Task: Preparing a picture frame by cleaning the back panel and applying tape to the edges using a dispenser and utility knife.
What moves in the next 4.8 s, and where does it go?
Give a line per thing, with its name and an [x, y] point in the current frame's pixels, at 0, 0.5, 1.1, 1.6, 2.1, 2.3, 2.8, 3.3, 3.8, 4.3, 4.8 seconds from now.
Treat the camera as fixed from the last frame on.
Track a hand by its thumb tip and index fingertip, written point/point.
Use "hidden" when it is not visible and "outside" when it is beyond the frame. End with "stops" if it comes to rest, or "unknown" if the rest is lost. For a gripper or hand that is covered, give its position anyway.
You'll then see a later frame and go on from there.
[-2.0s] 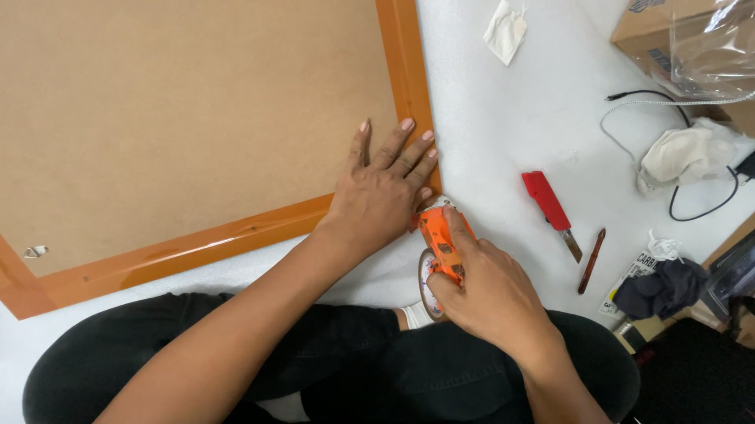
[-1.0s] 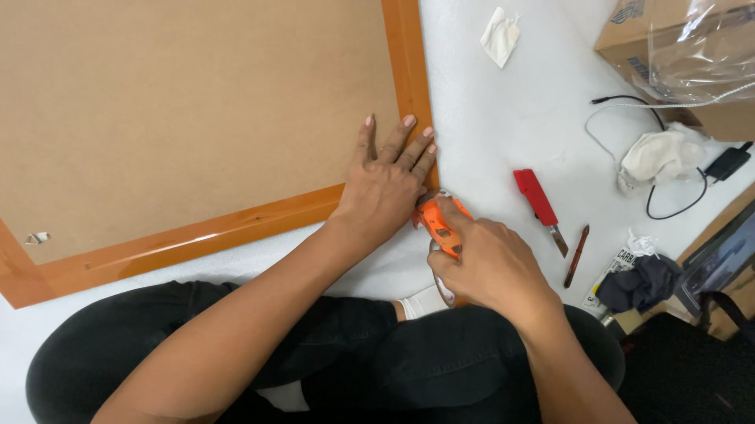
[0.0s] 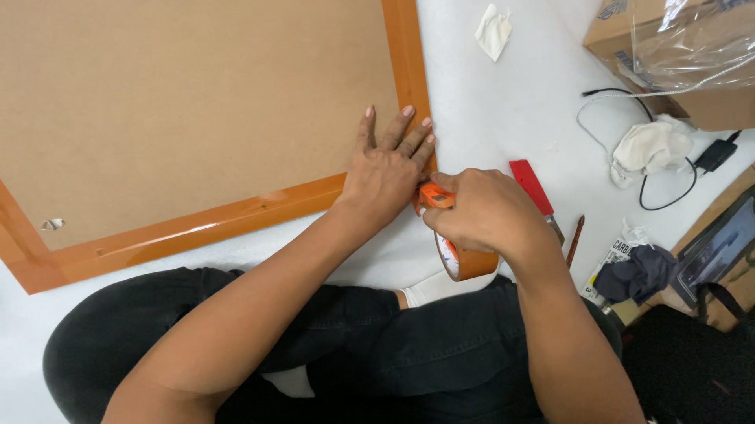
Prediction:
orange tape dispenser: [455, 227] [460, 235] [443, 247] [446, 248] [449, 249] [451, 251] [448, 247] stops
red utility knife: [536, 194] [536, 194] [536, 194] [534, 201] [437, 84] [428, 75] [514, 49] [520, 147] [505, 151] [492, 169] [482, 183]
left hand: [416, 178]/[430, 138] [412, 207]/[415, 167] [439, 223]/[415, 225] [435, 224]/[414, 226] [437, 229]/[413, 228] [438, 231]/[414, 229] [436, 228]/[412, 223] [440, 226]/[415, 223] stops
right hand: [444, 222]/[439, 183] [435, 220]/[459, 191] [453, 233]/[464, 228] [530, 210]/[543, 197] [540, 121]/[533, 113] [472, 115]/[463, 88] [496, 80]/[491, 49] [551, 137]/[530, 126] [561, 144]/[532, 129] [539, 177]/[532, 135] [545, 182]/[521, 173]

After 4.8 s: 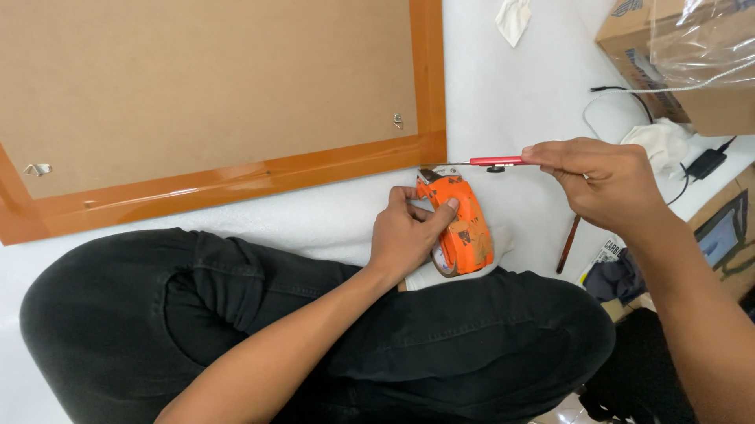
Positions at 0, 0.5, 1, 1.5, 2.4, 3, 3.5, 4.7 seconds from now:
red utility knife: [495, 163] [490, 163] [481, 163] [492, 164] [494, 168] [499, 167] [495, 169] [527, 158]
right hand: [552, 166]/[532, 156] [564, 166]/[525, 165] [553, 166]/[513, 165] [560, 167]/[524, 165] [557, 171]/[526, 168] [565, 173]/[531, 168] [558, 176]/[527, 171] [603, 166]/[563, 161]

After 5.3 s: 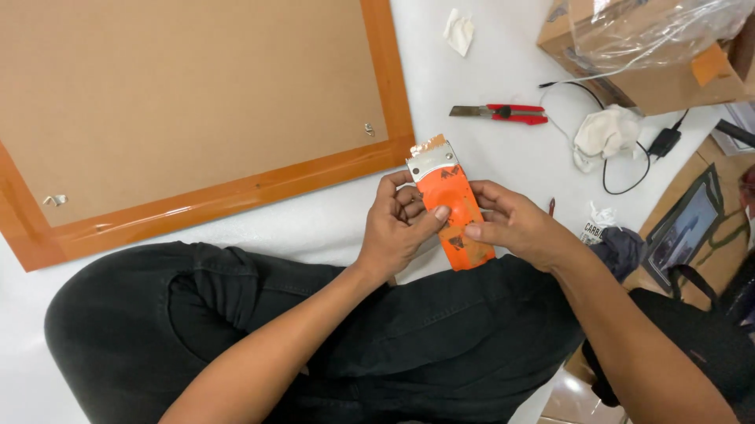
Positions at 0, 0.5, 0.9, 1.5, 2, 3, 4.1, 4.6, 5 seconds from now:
orange tape dispenser: [449, 205] [508, 174] [495, 172] stops
left hand: [445, 211]/[418, 176] [432, 179]/[404, 124] [288, 73]/[246, 22] [314, 86]/[255, 18] [40, 199]/outside [10, 228]/outside outside outside outside
right hand: [467, 233]/[458, 191] [505, 210]/[537, 150] [391, 158]/[404, 112] [401, 155]/[401, 116] [402, 209]/[411, 147] [30, 72]/[29, 23] [319, 128]/[304, 92] [301, 129]/[291, 96] [328, 151]/[335, 164]

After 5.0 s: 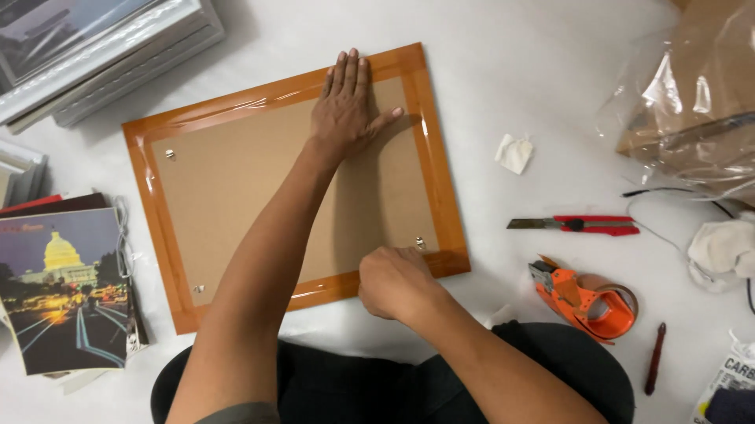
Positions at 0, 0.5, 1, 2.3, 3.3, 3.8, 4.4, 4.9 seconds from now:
small white cloth: [513, 153] [513, 153] [513, 153] [513, 153] [513, 153] [552, 139] [463, 178] [446, 183]
left hand: [399, 111]/[360, 58] [442, 129]/[413, 70] [455, 185]/[444, 127] [400, 359]/[354, 305] [405, 355]/[353, 293] [415, 361]/[396, 300] [307, 236]/[272, 192] [316, 232]/[282, 189]
right hand: [380, 283]/[390, 293] [388, 283]/[386, 291] [379, 318]/[390, 328] outside [596, 337]/[585, 324] [572, 173]/[589, 144] [457, 187]/[463, 178] [422, 249]/[444, 197]

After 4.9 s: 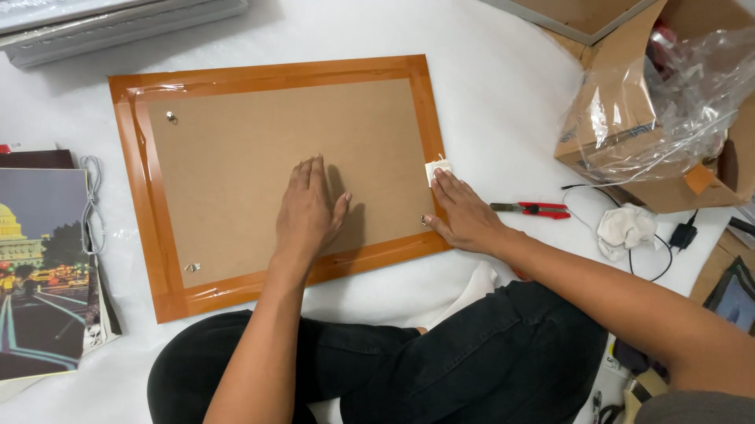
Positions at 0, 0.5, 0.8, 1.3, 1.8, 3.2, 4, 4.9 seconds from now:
small white cloth: [438, 172] [428, 132] [419, 82] [422, 79] [424, 83] [148, 83] [169, 260] [421, 244]
left hand: [349, 195]/[318, 158] [350, 206]/[318, 166] [352, 209]/[319, 167] [352, 208]/[320, 167] [352, 207]/[319, 167] outside [19, 314]/[10, 293] [207, 328]/[191, 296]
right hand: [426, 216]/[435, 183] [412, 162]/[427, 133] [396, 115]/[421, 84] [405, 113]/[420, 85] [417, 65]/[447, 36] [135, 130]/[147, 78] [184, 296]/[172, 263] [435, 287]/[421, 250]

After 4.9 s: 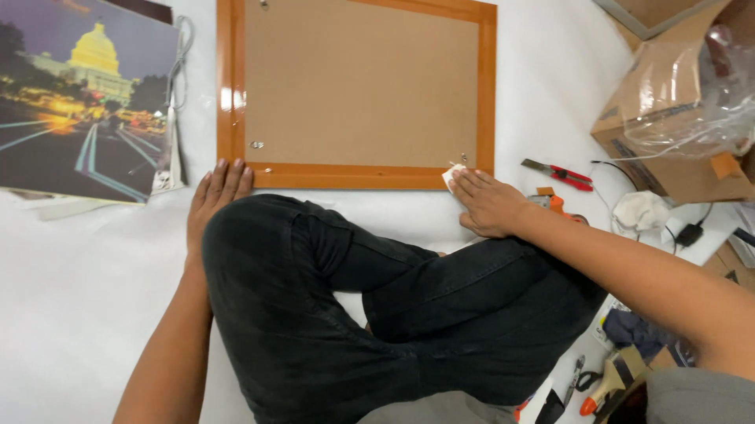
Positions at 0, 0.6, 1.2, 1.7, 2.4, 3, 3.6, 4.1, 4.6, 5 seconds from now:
small white cloth: [453, 177] [471, 176] [472, 172] [478, 168] [477, 170] [489, 148] [458, 100] [454, 112] [456, 111] [464, 116]
left hand: [258, 201]/[251, 166] [260, 202]/[255, 165] [259, 200]/[257, 163] [260, 200]/[256, 162] [259, 187]/[261, 160] [476, 119]/[482, 93] [464, 109]/[446, 97] [449, 123]/[441, 115] [451, 112]/[449, 113] [452, 119]/[459, 113]
right hand: [460, 215]/[451, 184] [473, 200]/[483, 165] [469, 201]/[473, 173] [484, 174]/[486, 174] [479, 178]/[478, 176] [497, 151]/[501, 146] [469, 108]/[471, 109] [467, 104]/[466, 103] [465, 113]/[464, 107] [474, 120]/[477, 116]

